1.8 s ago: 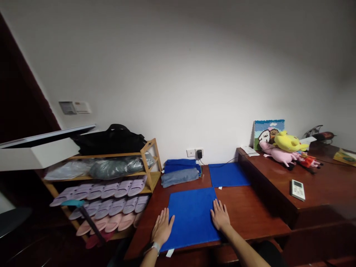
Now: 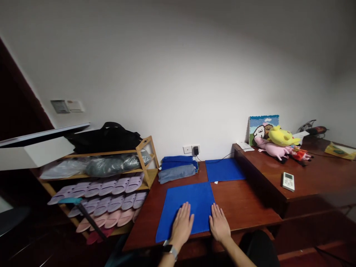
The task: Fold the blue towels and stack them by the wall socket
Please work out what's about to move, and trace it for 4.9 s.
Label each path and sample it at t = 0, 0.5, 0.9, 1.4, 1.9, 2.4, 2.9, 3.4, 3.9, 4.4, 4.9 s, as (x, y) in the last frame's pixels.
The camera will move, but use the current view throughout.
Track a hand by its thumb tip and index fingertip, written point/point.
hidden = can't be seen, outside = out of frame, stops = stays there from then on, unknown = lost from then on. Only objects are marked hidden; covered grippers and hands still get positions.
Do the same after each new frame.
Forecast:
left hand: (187, 216)/(185, 204) (189, 218)/(186, 207) (168, 222)/(164, 210) (168, 223)/(164, 210) (167, 222)/(164, 211) (197, 204)/(196, 195) (173, 207)/(169, 200) (171, 209)/(168, 201) (172, 209)/(168, 201) (194, 192)/(192, 186) (177, 193)/(175, 188)
right hand: (210, 216)/(212, 206) (210, 216)/(212, 205) (210, 216)/(212, 206) (209, 202)/(210, 194) (208, 202)/(210, 194) (208, 202)/(209, 194) (208, 202)/(210, 194) (206, 191)/(207, 185) stops

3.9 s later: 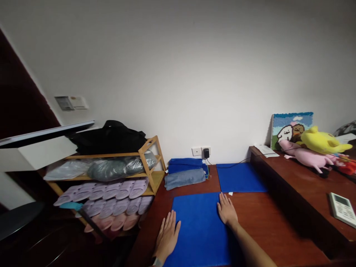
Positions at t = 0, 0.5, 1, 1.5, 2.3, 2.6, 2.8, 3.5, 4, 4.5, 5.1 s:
left hand: (179, 222)/(175, 211) (204, 202)/(202, 194) (185, 202)/(182, 194) (218, 204)/(215, 194) (189, 202)/(185, 194) (218, 215)/(216, 202) (201, 217)/(198, 204) (185, 218)/(180, 207) (191, 216)/(187, 205) (203, 224)/(198, 211) (180, 227)/(175, 215)
right hand: (218, 202)/(220, 194) (218, 202)/(219, 194) (218, 202)/(220, 194) (218, 202)/(218, 193) (218, 202)/(219, 193) (218, 202)/(219, 193) (218, 201)/(220, 193) (220, 209)/(222, 200) (220, 217)/(222, 205) (219, 217)/(223, 206) (221, 228)/(224, 215)

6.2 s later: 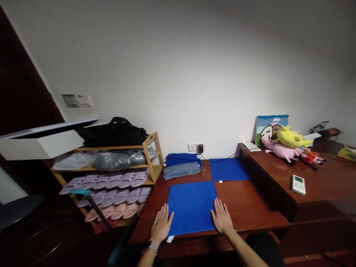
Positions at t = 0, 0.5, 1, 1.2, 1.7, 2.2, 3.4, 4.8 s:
left hand: (173, 213)/(167, 205) (178, 212)/(173, 203) (203, 217)/(200, 206) (184, 220)/(179, 208) (178, 222)/(174, 211) (187, 221)/(182, 209) (186, 231)/(180, 217) (176, 211)/(171, 202)
right hand: (211, 210)/(215, 200) (213, 217)/(215, 206) (213, 216)/(215, 205) (213, 216)/(215, 205) (213, 217)/(215, 206) (212, 218)/(215, 207) (214, 211)/(215, 201) (212, 204)/(213, 195)

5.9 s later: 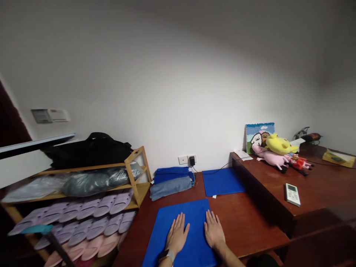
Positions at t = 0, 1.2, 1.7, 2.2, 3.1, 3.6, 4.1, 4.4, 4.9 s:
left hand: (189, 224)/(184, 214) (163, 236)/(157, 225) (163, 235)/(158, 224) (202, 213)/(199, 205) (170, 215)/(170, 207) (202, 219)/(200, 210) (171, 217)/(167, 210) (172, 217)/(167, 210) (206, 208)/(202, 201)
right hand: (206, 222)/(206, 212) (203, 211)/(205, 203) stops

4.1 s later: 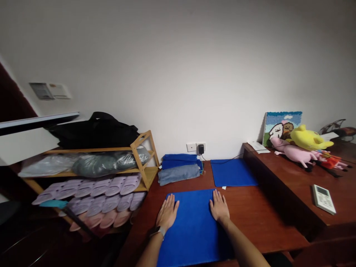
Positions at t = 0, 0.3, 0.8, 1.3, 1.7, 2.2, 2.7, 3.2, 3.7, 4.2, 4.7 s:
left hand: (178, 203)/(174, 195) (179, 203)/(174, 195) (214, 198)/(210, 190) (190, 204)/(184, 195) (185, 205)/(179, 196) (185, 204)/(178, 195) (207, 217)/(204, 204) unknown

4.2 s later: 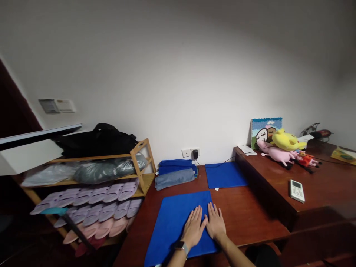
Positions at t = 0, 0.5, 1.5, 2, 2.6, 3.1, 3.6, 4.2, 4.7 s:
left hand: (204, 221)/(202, 208) (171, 225)/(166, 214) (191, 222)/(187, 209) (177, 227)/(174, 215) (170, 230)/(167, 218) (192, 227)/(188, 213) (183, 232)/(182, 218) (166, 235)/(163, 221) (206, 235)/(205, 218)
right hand: (206, 215)/(208, 204) (206, 215)/(209, 204) (208, 221)/(210, 209) (207, 221)/(210, 209) (209, 231)/(210, 218) (208, 231)/(210, 218) (208, 231)/(210, 218) (208, 235)/(209, 221) (207, 235)/(208, 222)

